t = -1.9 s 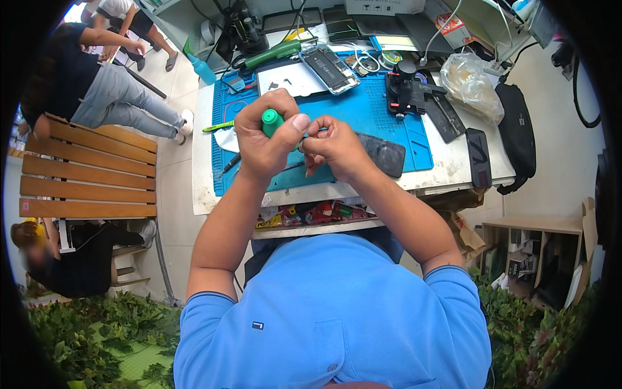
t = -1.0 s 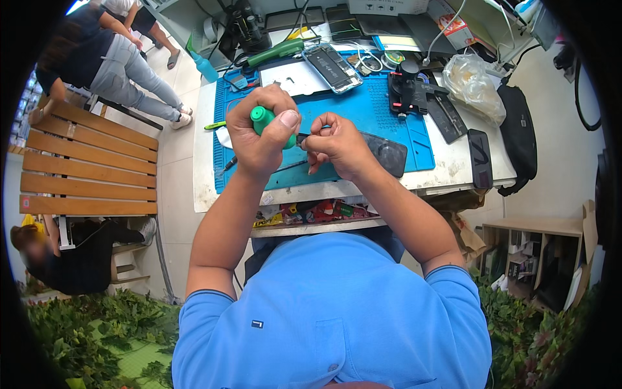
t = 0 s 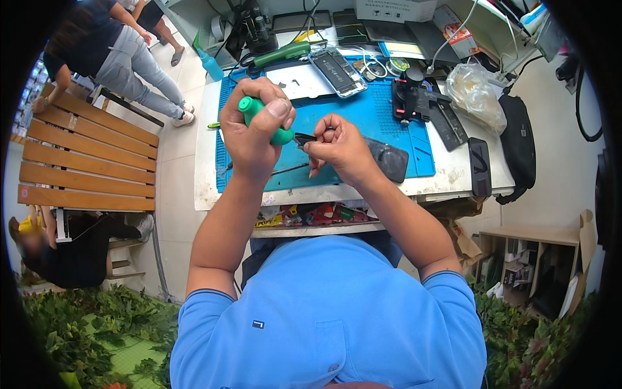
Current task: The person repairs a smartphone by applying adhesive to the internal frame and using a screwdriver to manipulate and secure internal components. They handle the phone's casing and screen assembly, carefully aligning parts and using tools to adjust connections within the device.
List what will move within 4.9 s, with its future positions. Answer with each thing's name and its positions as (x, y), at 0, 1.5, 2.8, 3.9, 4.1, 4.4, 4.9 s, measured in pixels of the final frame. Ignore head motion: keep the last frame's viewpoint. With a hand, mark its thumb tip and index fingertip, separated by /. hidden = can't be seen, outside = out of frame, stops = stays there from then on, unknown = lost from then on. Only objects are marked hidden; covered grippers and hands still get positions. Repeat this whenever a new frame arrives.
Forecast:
green rubber air blower: (264, 121) (269, 109) (258, 132) (260, 118) (260, 121) (208, 85) (228, 72)
small black flex cable component: (304, 139) (304, 139) (305, 143) (303, 137) (302, 139) (316, 137) (337, 141)
left hand: (283, 102)/(268, 113) (296, 98)/(270, 103) (275, 125)/(258, 113) (279, 101)/(261, 109) (279, 106)/(260, 115) (203, 68)/(199, 47) (239, 65)/(233, 61)
right hand: (304, 145)/(315, 132) (305, 146)/(315, 132) (303, 151)/(316, 130) (304, 146)/(313, 126) (303, 147)/(312, 127) (319, 147)/(327, 127) (341, 151)/(350, 129)

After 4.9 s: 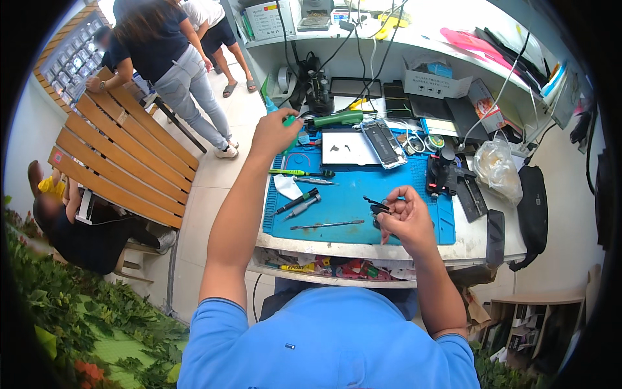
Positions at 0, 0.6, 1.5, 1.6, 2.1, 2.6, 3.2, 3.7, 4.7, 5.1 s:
green rubber air blower: (290, 124) (300, 105) stops
small black flex cable component: (377, 207) (397, 201) (370, 225) (369, 227) (360, 182) (336, 175) (340, 178) (324, 179) (347, 221) (343, 212)
worn black phone screen: (421, 226) (421, 226) (421, 226) (421, 226) (416, 223) (440, 210) (473, 233) (506, 243) hidden hidden
left hand: (300, 120)/(294, 115) (299, 118)/(295, 106) (363, 235)/(371, 202) (363, 235)/(372, 203) (351, 188)/(360, 162) (330, 180)/(331, 151) (335, 183)/(331, 153) (313, 187)/(311, 157) (339, 227)/(343, 199) (335, 217)/(338, 188)
right hand: (379, 216)/(389, 198) (398, 211)/(408, 197) (367, 234)/(373, 215) (367, 236)/(373, 217) (411, 247)/(422, 212) (437, 239)/(429, 226) (484, 244)/(459, 236) (518, 256)/(500, 248) (501, 202)/(499, 198) (439, 122)/(467, 106)

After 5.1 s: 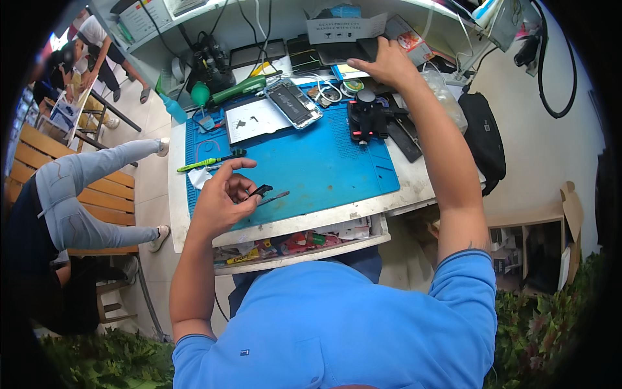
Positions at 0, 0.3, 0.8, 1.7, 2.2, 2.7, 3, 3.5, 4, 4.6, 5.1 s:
small black flex cable component: (261, 191) (246, 183) (259, 182) (255, 167) stops
black GX box lid: (374, 48) (374, 51) (363, 44) (340, 176) (337, 179) (318, 192) (303, 205) (319, 183) (319, 187) (290, 94) (347, 53)
box base with white insert: hidden hidden hidden hidden hidden hidden hidden (331, 205) (333, 207) (322, 193) (317, 194)
thin metal pry tool: (266, 200) (266, 200) (266, 200) (258, 206) (257, 209) (191, 201) (199, 198) stops
left hand: (256, 198)/(251, 166) (245, 192)/(238, 158) (256, 190)/(257, 159) (254, 209)/(247, 207) (242, 220)/(244, 206) (203, 199)/(199, 181) (281, 235)/(289, 180) (315, 233)/(305, 170) (313, 229)/(305, 173) (287, 127)/(272, 88) (333, 51)/(330, 34)
right hand: (352, 65)/(382, 42) (371, 79)/(395, 57) (386, 78)/(397, 31) (374, 214)/(364, 151) (373, 214)/(359, 153) (355, 221)/(334, 164) (340, 226)/(309, 162) (320, 216)/(310, 175) (329, 216)/(307, 180) (354, 193)/(321, 171) (373, 180)/(326, 171)

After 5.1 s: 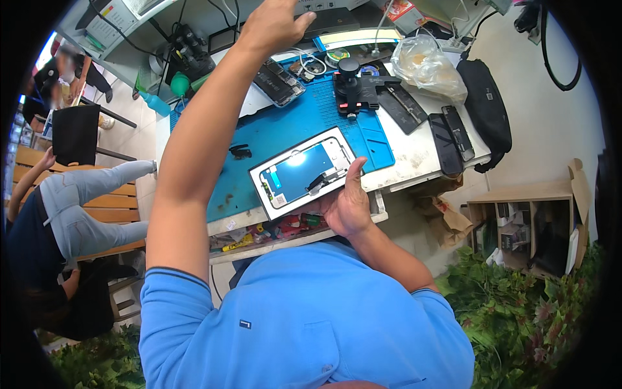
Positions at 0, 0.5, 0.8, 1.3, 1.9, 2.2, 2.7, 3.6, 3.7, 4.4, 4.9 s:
black GX box lid: (326, 21) (308, 25) stops
box base with white insert: (304, 174) (304, 165) (303, 171) (299, 180) (300, 192) (299, 195) (302, 204) (409, 146) (408, 145) (401, 143) (398, 146)
phone screen with blue backing: (304, 173) (303, 164) (302, 171) (298, 179) (299, 192) (298, 194) (300, 195) (271, 174) (275, 177) stops
left hand: (308, 21)/(303, 5) (292, 172)/(291, 148) (292, 170)/(285, 154) (283, 171)/(282, 161) (284, 182)/(286, 172) (284, 186)/(285, 177) (287, 186)/(287, 179) (264, 158)/(269, 156) (270, 162)/(274, 157) (221, 154)/(221, 141) (224, 168)/(222, 150)
right hand: (363, 156)/(313, 149) (347, 159)/(308, 150) (349, 164)/(315, 150) (346, 154)/(321, 143) (328, 155)/(327, 143) (326, 164)/(324, 149) (328, 159)/(320, 153) (446, 136)/(443, 124) (444, 138)/(443, 124) (433, 142)/(430, 126) (310, 180)/(289, 152)

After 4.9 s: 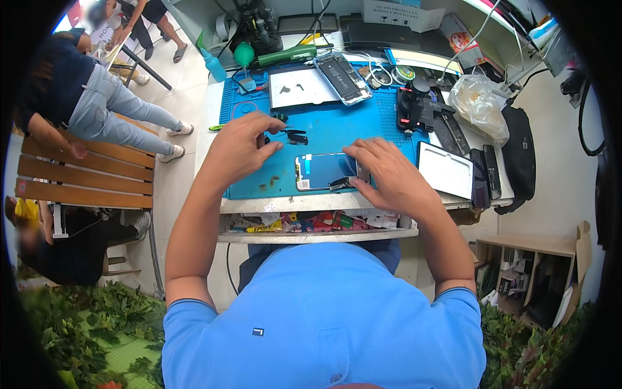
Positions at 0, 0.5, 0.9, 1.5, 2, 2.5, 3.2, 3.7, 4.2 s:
phone screen with blue backing: (332, 171) (332, 172) (334, 171) (332, 168) (350, 142) (345, 149) (337, 171) stops
left hand: (277, 148)/(280, 130) (274, 135)/(273, 117) (296, 184)/(299, 146) (299, 198)/(301, 120) (315, 144)/(317, 125) (325, 154)/(320, 132) (274, 127)/(269, 101) (287, 138)/(292, 130) (293, 139)/(298, 132)
right hand: (360, 182)/(348, 150) (364, 186)/(354, 144) (365, 188)/(360, 153) (367, 188)/(359, 165) (384, 160)/(341, 161) (379, 165)/(334, 164) (368, 196)/(362, 161) (360, 188)/(352, 154) (362, 190)/(352, 155)

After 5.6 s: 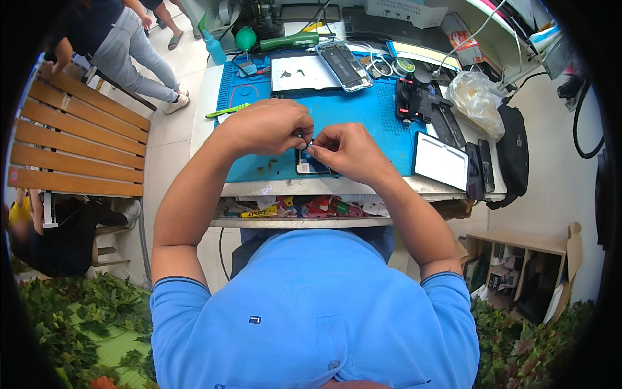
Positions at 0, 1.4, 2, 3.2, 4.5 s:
left hand: (299, 145)/(302, 137) (300, 135)/(299, 116) (298, 135)/(296, 111) (295, 157)/(302, 149) (303, 143)/(302, 140)
right hand: (310, 149)/(318, 150) (322, 126)/(321, 120) (317, 133)/(318, 142) (316, 134)/(308, 143) (319, 147)/(315, 141)

